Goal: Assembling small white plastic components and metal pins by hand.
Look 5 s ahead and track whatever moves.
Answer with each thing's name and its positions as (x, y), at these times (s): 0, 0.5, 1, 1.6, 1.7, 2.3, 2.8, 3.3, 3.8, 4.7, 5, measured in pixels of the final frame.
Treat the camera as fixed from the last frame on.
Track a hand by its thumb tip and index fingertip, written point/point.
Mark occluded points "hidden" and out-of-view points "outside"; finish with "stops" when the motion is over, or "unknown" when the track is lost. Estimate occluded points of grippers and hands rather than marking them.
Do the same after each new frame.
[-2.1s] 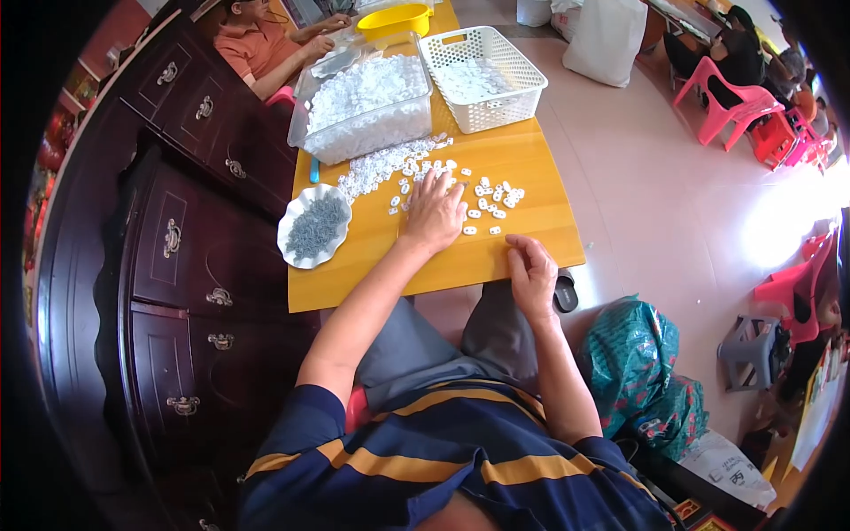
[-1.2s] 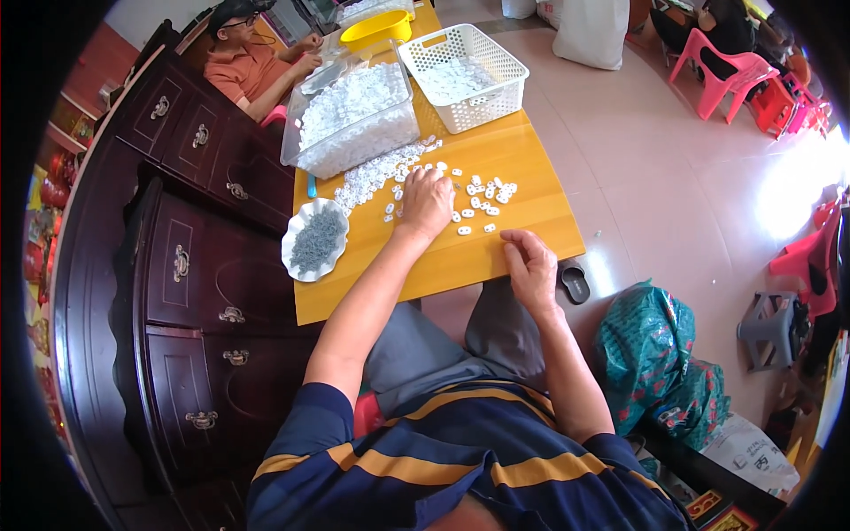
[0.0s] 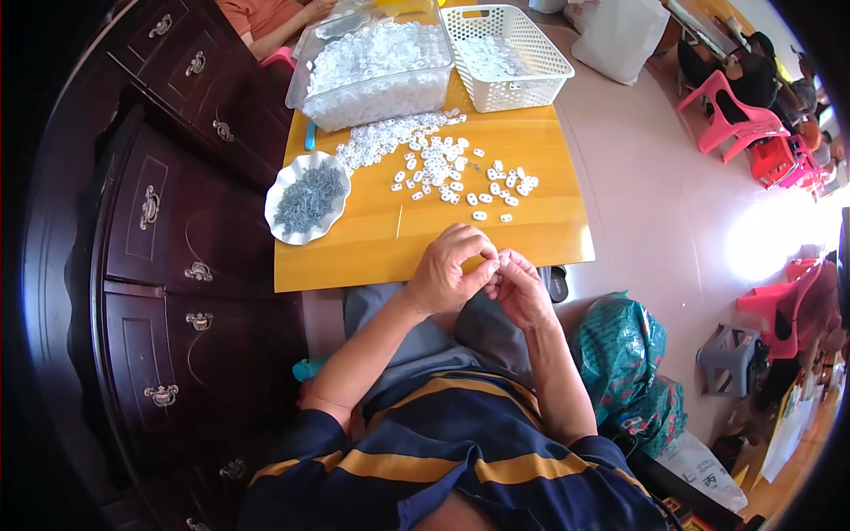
small white oval plastic piece: (506, 218) (506, 218) hidden hidden hidden hidden (504, 259) (499, 261) (496, 262) (496, 259) (501, 255)
left hand: (492, 260)/(489, 257) (474, 252)/(469, 253) (462, 247)/(456, 252) (458, 248)/(453, 252) (458, 248)/(453, 252) (472, 256)/(469, 260) (489, 259)/(489, 260) (488, 259)/(489, 259) (485, 257)/(486, 259) (485, 252)/(484, 248) (475, 219)/(475, 209)
right hand: (505, 256)/(496, 267) (485, 255)/(481, 262) (504, 208)/(508, 208) (512, 215)/(514, 212) (512, 216)/(514, 213) (510, 252)/(511, 256) (509, 261)/(506, 249) (503, 263)/(500, 255) (500, 264)/(499, 260) (498, 262)/(499, 258) (508, 257)/(507, 252)

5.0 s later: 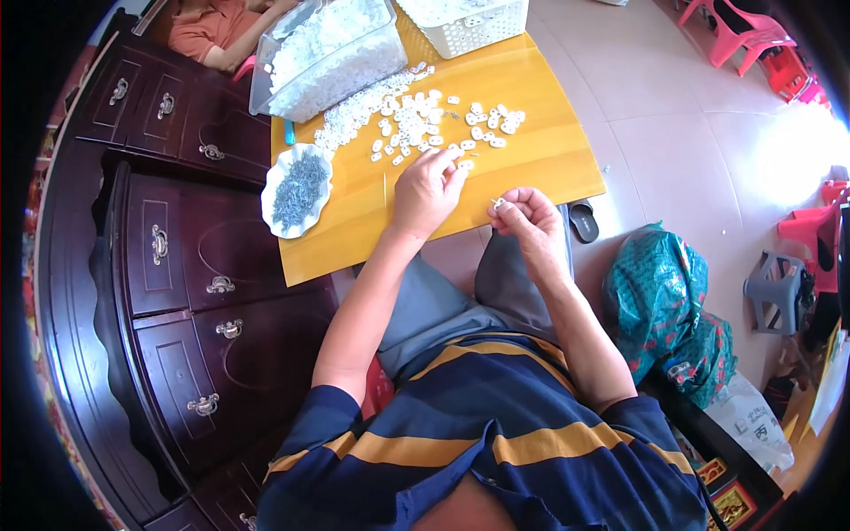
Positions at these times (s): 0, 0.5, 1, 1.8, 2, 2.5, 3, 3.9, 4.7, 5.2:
small white oval plastic piece: (498, 203) (500, 200) (493, 207) (490, 210) (488, 209) (488, 210) stops
small white oval plastic piece: (466, 165) (473, 183) (480, 202) (483, 205) (484, 207) (487, 210) (489, 216) stops
left hand: (463, 170)/(461, 159) (459, 171)/(458, 173) (474, 201)/(480, 198) (479, 207)/(483, 199) (481, 209)/(485, 199) (491, 221)/(492, 192) (493, 223)/(492, 202) (492, 220)/(493, 207) stops
right hand: (504, 204)/(504, 199) (508, 200)/(504, 197) (498, 207)/(497, 203) (494, 210)/(490, 205) (492, 211)/(487, 207) stops

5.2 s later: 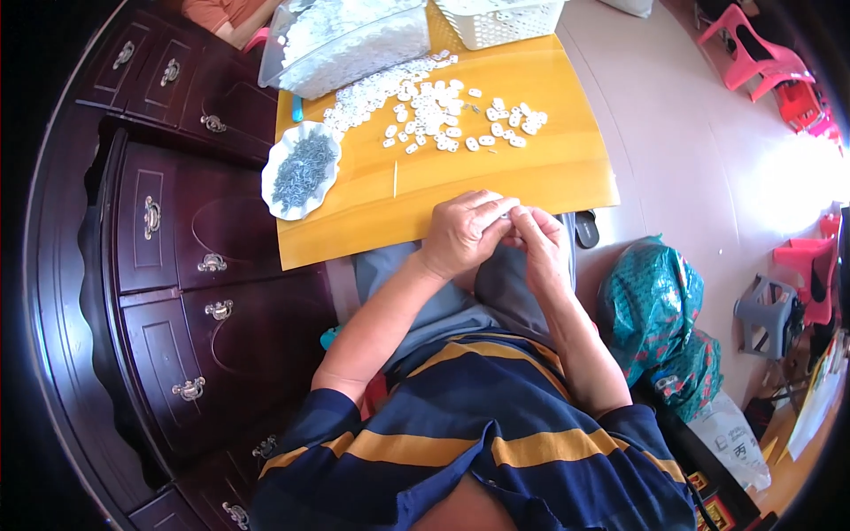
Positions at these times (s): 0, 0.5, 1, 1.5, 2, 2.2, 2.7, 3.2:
small white oval plastic piece: (506, 215) (528, 207) (546, 169) (546, 176) (546, 182) stops
small white oval plastic piece: (506, 215) (528, 207) (546, 169) (546, 176) (546, 182) stops
left hand: (509, 218)/(511, 203) (450, 180)/(440, 155) (436, 183)/(431, 167) (432, 181)/(429, 172) (421, 192)/(420, 184) (432, 204)/(428, 190) (455, 231)/(458, 224) (457, 234)/(459, 235)
right hand: (519, 208)/(504, 218) (540, 195)/(539, 207) (562, 146)/(574, 152) (494, 144)/(499, 137) (490, 133)/(499, 128) (480, 152)/(488, 151) (458, 221)/(464, 219) (509, 135)/(506, 123)

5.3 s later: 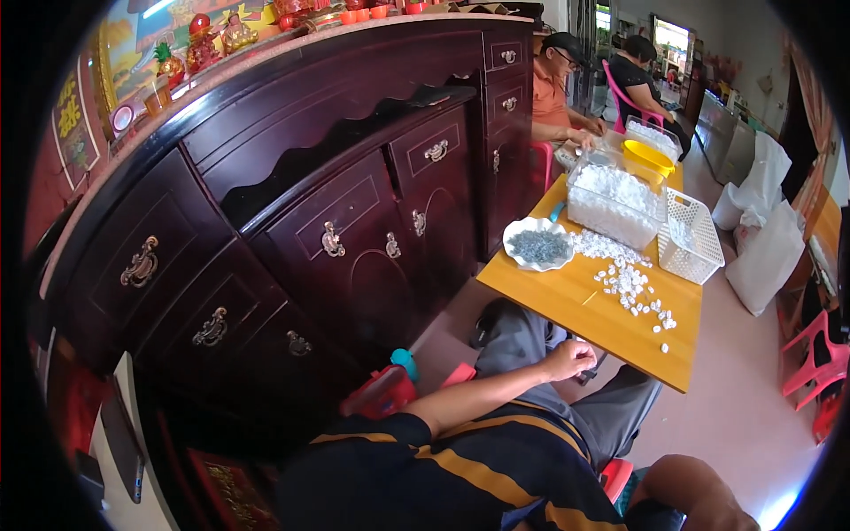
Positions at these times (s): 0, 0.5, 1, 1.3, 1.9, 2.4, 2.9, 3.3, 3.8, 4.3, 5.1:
small white oval plastic piece: hidden hidden hidden (631, 353) (606, 373) (603, 374) (601, 375) (599, 377) (596, 378) (604, 372) (638, 367)
left hand: (596, 361)/(593, 366) (595, 363)/(592, 367) (593, 374)/(591, 378) (591, 360)/(590, 364) (605, 358)/(605, 363) (605, 364)/(604, 366) (602, 367)/(600, 369) (602, 368)/(599, 369) (599, 372)/(597, 371) (606, 354)/(610, 351) (652, 327)/(650, 321)

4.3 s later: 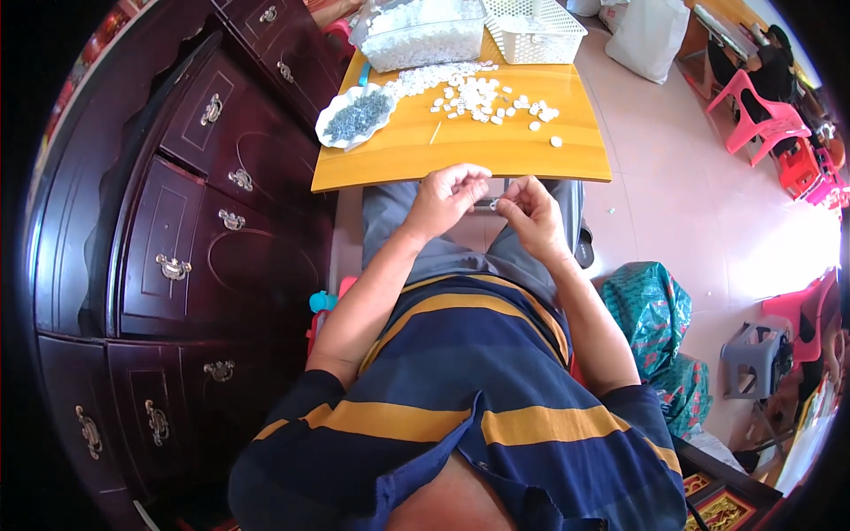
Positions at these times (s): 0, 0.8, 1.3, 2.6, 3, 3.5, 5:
small white oval plastic piece: (494, 204) (531, 180) (519, 185) (486, 222) stops
small white oval plastic piece: hidden hidden (497, 161) (479, 207) (480, 209) (481, 212) (484, 219)
left hand: (483, 185)/(487, 179) (533, 129)/(528, 125) (498, 161)/(499, 158) (479, 214)/(486, 201) (479, 215)/(486, 202) (478, 219)/(488, 205) (484, 225)/(490, 212)
right hand: (500, 204)/(508, 200) (538, 179)/(543, 173) (524, 185)/(527, 179) (492, 218)/(499, 215) (492, 219)/(499, 216) stops

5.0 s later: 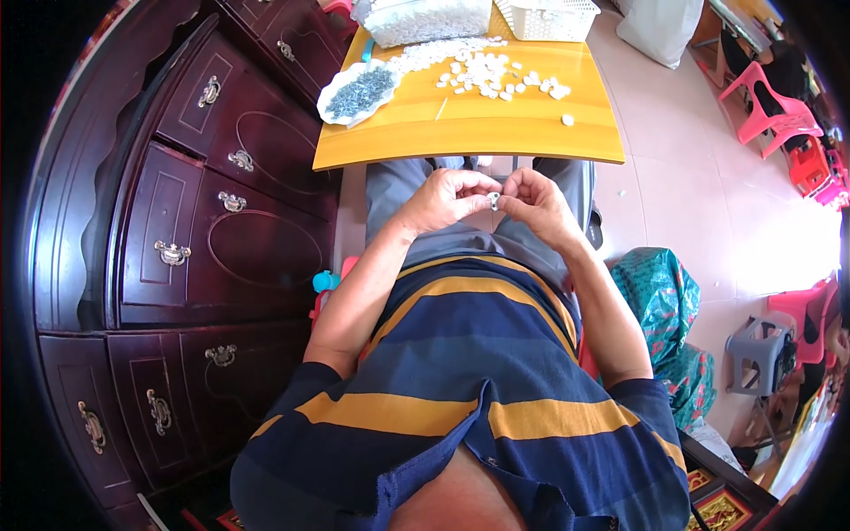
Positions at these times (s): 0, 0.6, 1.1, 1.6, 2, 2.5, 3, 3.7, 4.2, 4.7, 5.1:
small white oval plastic piece: (494, 203) (491, 187) (488, 187) (491, 185) (491, 186) (513, 173) (581, 129) (575, 123) (575, 123) hidden hidden
small white oval plastic piece: (493, 196) (491, 186) (488, 187) (491, 185) (491, 186) (513, 173) (581, 129) (575, 123) (575, 123) hidden hidden
left hand: (493, 203)/(499, 190) (499, 201)/(501, 180) (492, 198)/(497, 180) (493, 194)/(496, 177) (495, 191)/(495, 179) (507, 178)/(506, 156) (508, 96)/(507, 82) (518, 112)/(520, 97) (522, 133)/(526, 109) (523, 135)/(525, 111) (518, 145)/(522, 123)
right hand: (498, 203)/(506, 199) (500, 189)/(508, 187) (501, 185)/(494, 188) (501, 183)/(493, 186) (501, 184)/(494, 188) (524, 170)/(517, 177) (584, 126)/(586, 131) (584, 121)/(586, 126) (592, 116)/(592, 118) (559, 120)/(560, 121) (545, 120)/(547, 119)

